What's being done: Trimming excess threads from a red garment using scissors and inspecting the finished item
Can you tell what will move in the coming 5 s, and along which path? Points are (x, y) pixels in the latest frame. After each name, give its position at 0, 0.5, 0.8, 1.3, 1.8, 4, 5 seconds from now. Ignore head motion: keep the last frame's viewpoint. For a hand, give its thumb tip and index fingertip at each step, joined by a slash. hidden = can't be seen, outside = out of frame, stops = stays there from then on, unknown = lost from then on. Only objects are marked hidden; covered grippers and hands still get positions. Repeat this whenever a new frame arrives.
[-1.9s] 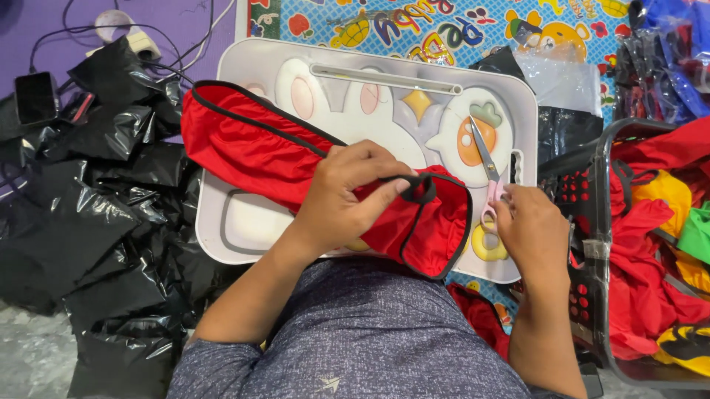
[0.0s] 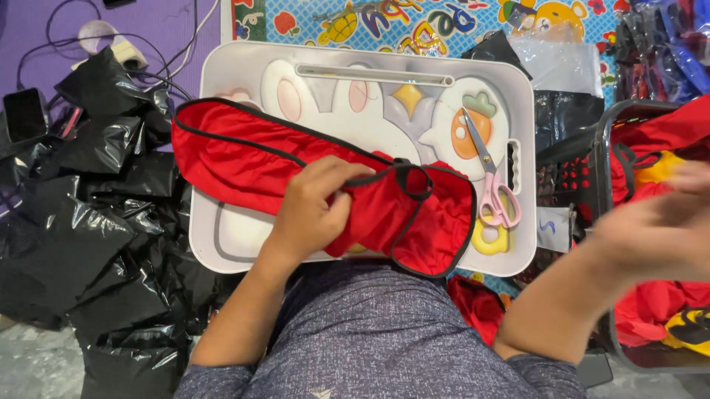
left hand: (338, 196)/(369, 175) (352, 168)/(356, 161) (341, 164)/(347, 165) (346, 176)/(346, 181) (360, 183)/(363, 171) (360, 181)/(362, 172) (369, 192)/(372, 187)

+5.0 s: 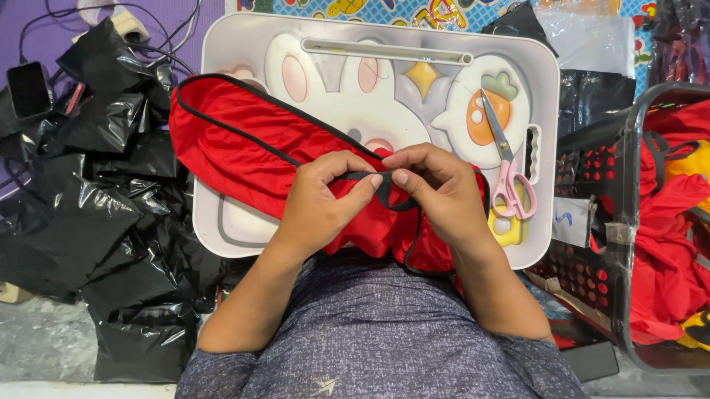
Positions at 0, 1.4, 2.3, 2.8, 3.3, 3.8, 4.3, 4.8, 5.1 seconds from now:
red garment with black trim: (324, 168) (324, 168) (321, 168) (321, 169) (328, 159) (335, 173) (340, 185) (346, 185) (350, 186)
left hand: (377, 179)/(380, 174) (380, 185)/(383, 183) (384, 187)/(389, 183) (391, 181)/(398, 181) (388, 193)/(389, 195) (352, 213)/(354, 219) (346, 194)/(346, 203) (360, 194)/(362, 204) (323, 196)/(324, 210)
right hand: (389, 175)/(384, 164) (401, 185)/(401, 177) (406, 174)/(399, 184) (413, 185)/(416, 168) (422, 199)/(424, 201) (437, 214)/(434, 230) (462, 181)/(447, 176) (416, 193)/(412, 191) (483, 186)/(476, 194)

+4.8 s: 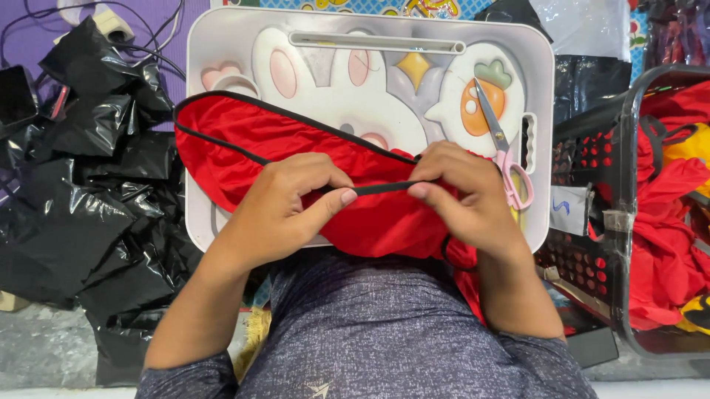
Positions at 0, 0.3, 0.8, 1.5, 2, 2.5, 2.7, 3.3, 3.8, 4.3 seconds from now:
red garment with black trim: (338, 183) (343, 183) (354, 184) (359, 185) (360, 189) (331, 135) (354, 159) (370, 173) (358, 178) (379, 168)
left hand: (352, 192)/(355, 202) (314, 195)/(316, 209) (355, 196)/(361, 205) (313, 196)/(311, 211) (334, 183)/(330, 179) (215, 149)/(211, 150) (283, 171)/(290, 178) (317, 177)/(306, 189) (248, 153)/(242, 169) (385, 194)/(380, 189)
right hand: (410, 188)/(406, 186) (479, 178)/(472, 186) (422, 161)/(417, 148) (472, 170)/(468, 185) (390, 163)/(388, 124) (398, 38)/(406, 37) (429, 113)/(430, 120) (453, 165)/(449, 175) (534, 143)/(525, 145) (428, 186)/(429, 175)

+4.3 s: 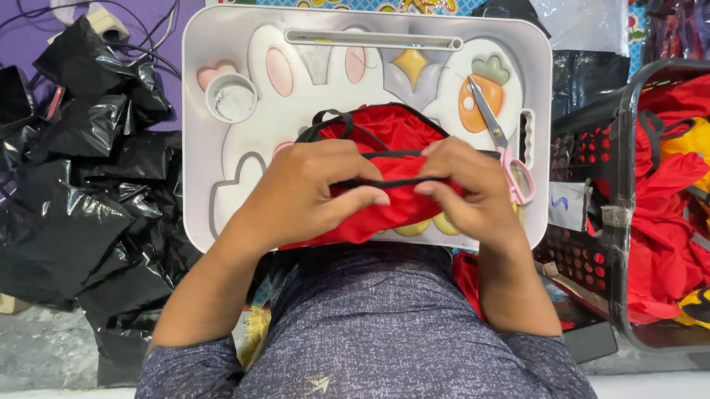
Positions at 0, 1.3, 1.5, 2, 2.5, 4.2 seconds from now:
red garment with black trim: (375, 166) (388, 178) (383, 170) (382, 172) (373, 175) (341, 72)
left hand: (381, 192)/(376, 187) (325, 176)/(338, 174) (319, 155)/(326, 180) (342, 171)/(325, 156) (246, 129)/(239, 132) (128, 143)/(66, 81)
right hand: (425, 184)/(426, 172) (368, 185)/(368, 167) (363, 181)/(377, 177) (375, 185)/(376, 172) (445, 177)/(443, 156) (623, 124)/(628, 118)

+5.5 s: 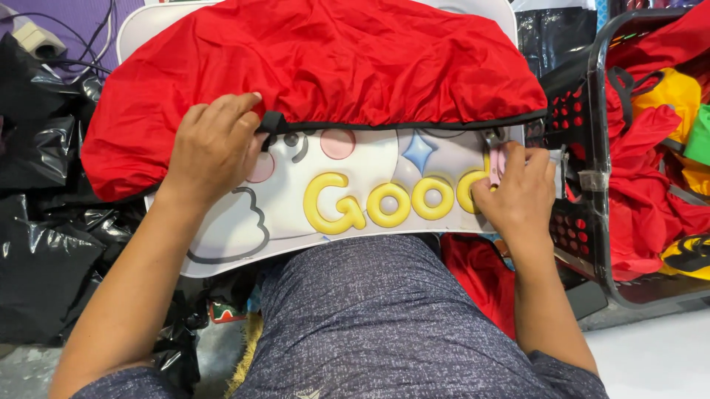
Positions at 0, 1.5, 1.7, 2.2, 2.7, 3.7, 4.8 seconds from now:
red garment with black trim: (316, 80) (307, 68) (311, 78) (324, 104) (326, 116) (325, 117) (319, 115)
left hand: (258, 128)/(254, 117) (257, 127)/(251, 85) (267, 149)/(268, 110) (293, 175)/(301, 138) (286, 149)/(285, 122) (279, 157)/(286, 156) (262, 155)/(272, 151)
right hand: (489, 182)/(512, 147) (533, 185)/(513, 183) (540, 187)/(522, 182) (344, 185)/(337, 170) (330, 197)/(330, 182) (319, 189)/(305, 169) (308, 185)/(291, 171)

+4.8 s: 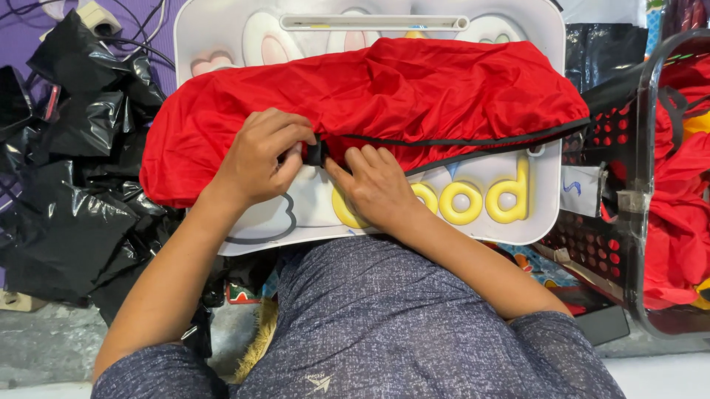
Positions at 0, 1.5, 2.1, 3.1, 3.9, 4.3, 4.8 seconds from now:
red garment with black trim: (361, 109) (360, 107) (361, 106) (331, 113) (339, 112) (338, 122) (341, 119)
left hand: (302, 143)/(313, 140) (310, 148)/(318, 146) (322, 156)/(321, 152) (273, 153)/(269, 156) (345, 163)/(355, 157) (334, 166)/(358, 156) (355, 127)/(366, 116)
right hand: (341, 177)/(326, 162) (348, 174)/(338, 173) (375, 177)/(363, 167) (519, 174)/(516, 169) (555, 141)/(562, 141) (507, 86)/(508, 90) (426, 204)/(430, 165)

